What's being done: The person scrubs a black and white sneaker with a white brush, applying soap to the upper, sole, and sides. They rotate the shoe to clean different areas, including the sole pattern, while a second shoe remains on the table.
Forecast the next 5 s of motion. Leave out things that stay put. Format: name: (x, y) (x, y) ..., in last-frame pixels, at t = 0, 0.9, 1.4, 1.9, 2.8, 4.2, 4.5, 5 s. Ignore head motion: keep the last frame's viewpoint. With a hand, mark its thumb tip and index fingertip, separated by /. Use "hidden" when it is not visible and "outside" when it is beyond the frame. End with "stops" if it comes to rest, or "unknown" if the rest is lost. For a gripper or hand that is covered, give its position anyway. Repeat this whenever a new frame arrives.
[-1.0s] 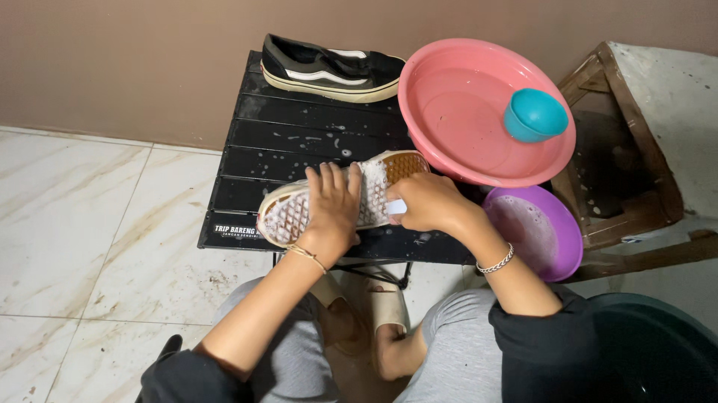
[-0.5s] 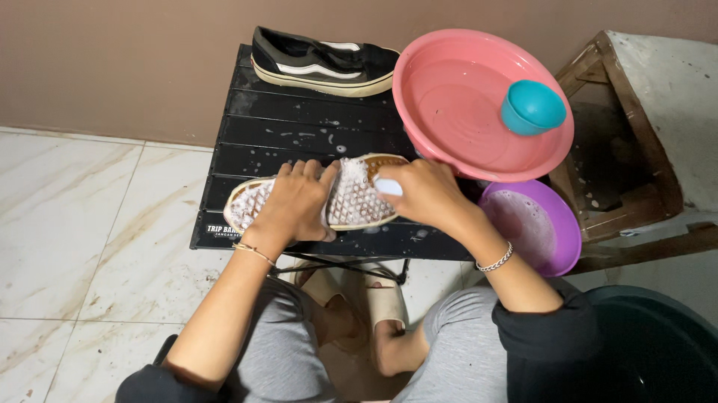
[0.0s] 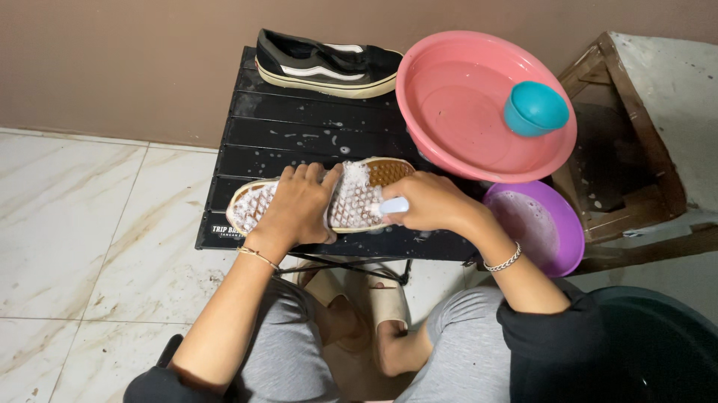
white scrub brush: (397, 206) (377, 209) (382, 185) (373, 188) (380, 194) (397, 173) (399, 180) (391, 218)
left hand: (330, 240)/(338, 168) (330, 241)/(338, 167) (332, 244)/(338, 168) (332, 243)/(342, 169) (328, 238)/(345, 167) (315, 227)/(338, 164) stops
right hand: (389, 221)/(378, 204) (368, 223)/(355, 208) (372, 196)/(362, 178) (361, 198)/(355, 187) (372, 206)/(364, 195) (391, 180)/(386, 167) (391, 189)/(384, 171) (385, 232)/(373, 219)

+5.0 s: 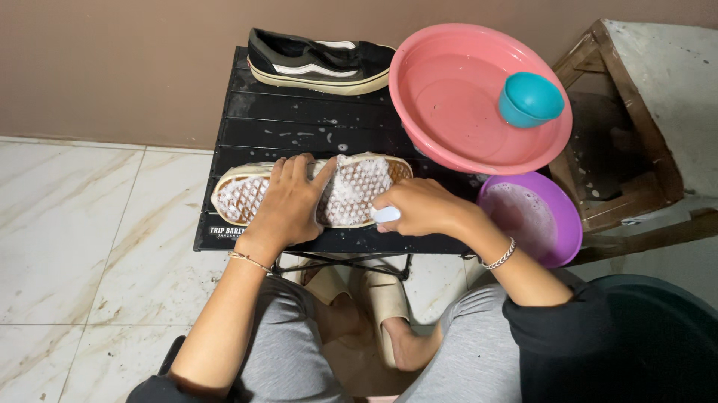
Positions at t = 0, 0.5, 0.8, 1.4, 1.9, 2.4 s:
white scrub brush: (388, 214) (384, 211) (382, 215) (379, 219) (398, 194) (395, 204)
right hand: (382, 228)/(370, 215) (376, 221)/(368, 211) (375, 226)/(366, 214) (374, 228)/(368, 218) (396, 204)/(387, 192) (387, 215)/(378, 203)

